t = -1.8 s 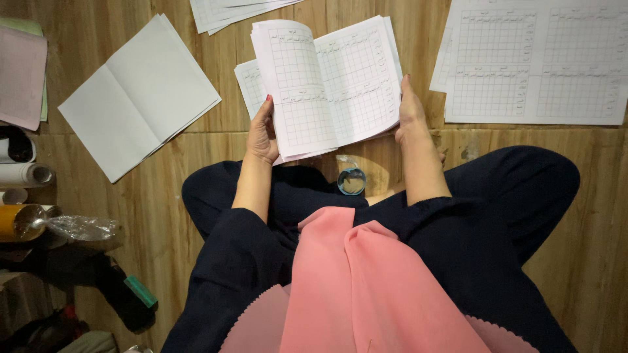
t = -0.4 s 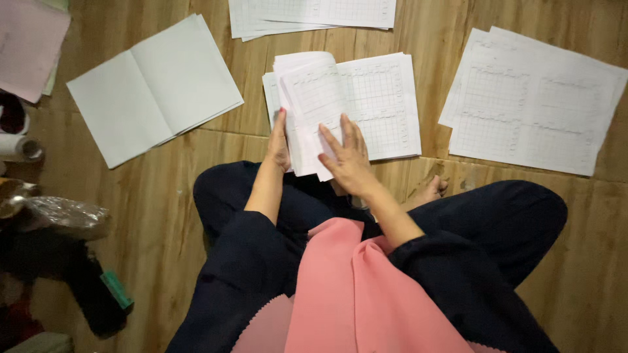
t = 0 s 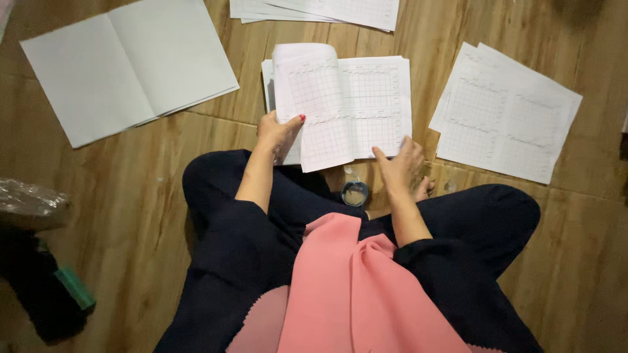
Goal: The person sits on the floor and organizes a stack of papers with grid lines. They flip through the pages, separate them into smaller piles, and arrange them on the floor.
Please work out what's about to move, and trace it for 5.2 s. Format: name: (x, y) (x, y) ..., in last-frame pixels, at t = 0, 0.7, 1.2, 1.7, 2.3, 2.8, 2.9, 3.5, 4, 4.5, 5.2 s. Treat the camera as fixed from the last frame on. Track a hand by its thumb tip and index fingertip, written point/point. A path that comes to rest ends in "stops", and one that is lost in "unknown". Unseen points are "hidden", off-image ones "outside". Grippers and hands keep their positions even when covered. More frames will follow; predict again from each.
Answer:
left hand: (312, 119)/(297, 117) (305, 119)/(293, 118) (307, 119)/(294, 117) (303, 122)/(294, 117) (303, 121)/(294, 119) (300, 124)/(287, 117) (299, 124)/(266, 89) (308, 113)/(310, 112) (313, 118)/(313, 115) stops
right hand: (372, 153)/(404, 136) (389, 150)/(408, 146) (346, 152)/(369, 123) (322, 148)/(338, 121) (386, 162)/(411, 152) (403, 142)/(406, 149) (388, 141)/(390, 145) (304, 156)/(321, 134) (299, 160)/(324, 124) (299, 158)/(327, 118) (304, 158)/(333, 119)

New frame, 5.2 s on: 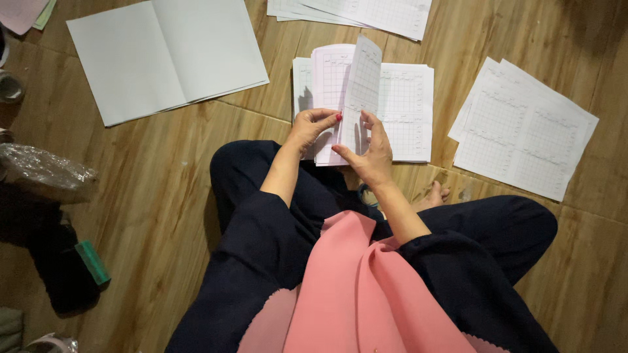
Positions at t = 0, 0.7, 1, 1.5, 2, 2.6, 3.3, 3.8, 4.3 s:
left hand: (348, 117)/(345, 114) (335, 123)/(330, 120) (321, 118)/(321, 121) (326, 121)/(303, 99) (325, 124)/(303, 102) (327, 124)/(307, 105) (312, 99)/(316, 109) (332, 121)/(317, 111) (329, 121)/(314, 112)
right hand: (334, 154)/(365, 119) (427, 150)/(454, 133) (359, 145)/(367, 117) (365, 150)/(384, 125) (400, 161)/(434, 156) (466, 154)/(423, 132) (345, 154)/(358, 119) (400, 162)/(434, 156) (409, 152)/(433, 150)

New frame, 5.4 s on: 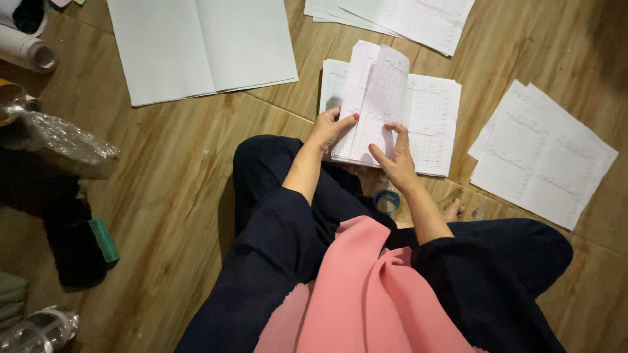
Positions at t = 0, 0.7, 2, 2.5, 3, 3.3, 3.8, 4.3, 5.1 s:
left hand: (366, 119)/(360, 112) (374, 126)/(369, 120) (378, 127)/(371, 124) (370, 123)/(364, 119) (362, 122)/(356, 112) (358, 116)/(359, 113) (361, 129)/(344, 115) (359, 128)/(343, 116) (356, 131)/(338, 123)
right hand: (371, 152)/(389, 132) (370, 146)/(399, 119) (373, 138)/(388, 123) (390, 134)/(399, 128) (430, 133)/(406, 119) (370, 150)/(388, 123) (383, 152)/(413, 130) (414, 169)/(452, 164) (444, 165)/(460, 161)

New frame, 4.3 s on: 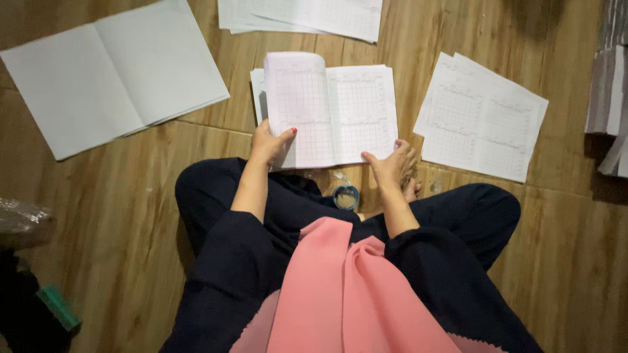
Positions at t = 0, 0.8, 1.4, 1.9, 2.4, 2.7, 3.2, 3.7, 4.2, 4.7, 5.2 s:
left hand: (302, 132)/(285, 123) (299, 135)/(281, 131) (300, 135)/(282, 124) (298, 117)/(296, 116) (307, 123)/(306, 125) (306, 125)/(301, 122) (304, 130)/(298, 125) (311, 122)/(298, 118) (309, 133)/(290, 123) (307, 134)/(288, 125) (303, 136)/(281, 125)
right hand: (366, 160)/(400, 147) (392, 149)/(406, 142) (377, 116)/(375, 107) (301, 156)/(319, 117) (315, 151)/(334, 115) (320, 148)/(337, 113) (433, 135)/(429, 129) (327, 169)/(332, 139) (373, 160)/(399, 150) (375, 161)/(403, 151) (388, 149)/(401, 142)

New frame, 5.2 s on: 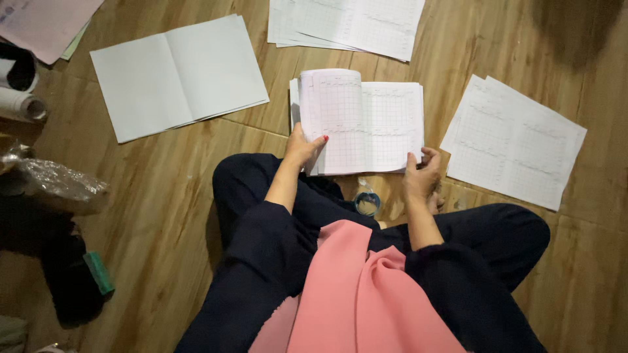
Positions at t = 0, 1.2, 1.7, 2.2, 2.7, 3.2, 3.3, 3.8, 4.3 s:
thick stack of grid-printed papers: (360, 125) (341, 117) (342, 121) (342, 123) (346, 123) (350, 121) (351, 120) (354, 121) (360, 123)
left hand: (331, 141)/(312, 130) (340, 123)/(342, 119) (336, 131)/(335, 125) (339, 137)/(337, 134) (343, 137)/(340, 133) (342, 135)/(339, 132) (343, 136)/(339, 131) (341, 137)/(340, 134) (335, 138)/(332, 135)
right hand: (412, 160)/(425, 155) (335, 138)/(357, 120) (363, 140)/(373, 122) (329, 165)/(350, 136) (331, 165)/(353, 136) (332, 164)/(354, 135) (333, 163)/(355, 134) (351, 157)/(357, 137) (405, 157)/(438, 137)

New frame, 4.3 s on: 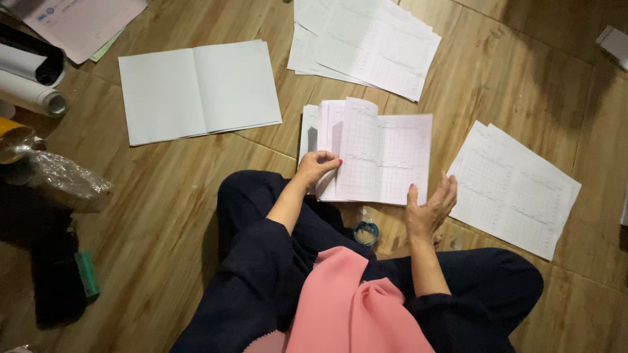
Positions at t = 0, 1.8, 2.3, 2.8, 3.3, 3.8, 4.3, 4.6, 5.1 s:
thick stack of grid-printed papers: (371, 154) (371, 188) (375, 144) (368, 148) (371, 159) (368, 170) (390, 180) (398, 147) (398, 160)
right hand: (412, 192)/(445, 176) (419, 191)/(429, 186) (424, 170)/(430, 168) (446, 172)/(428, 181) (424, 175)/(432, 179) (413, 190)/(426, 193) (431, 184)/(437, 197) (429, 197)/(438, 188) (424, 196)/(445, 187)

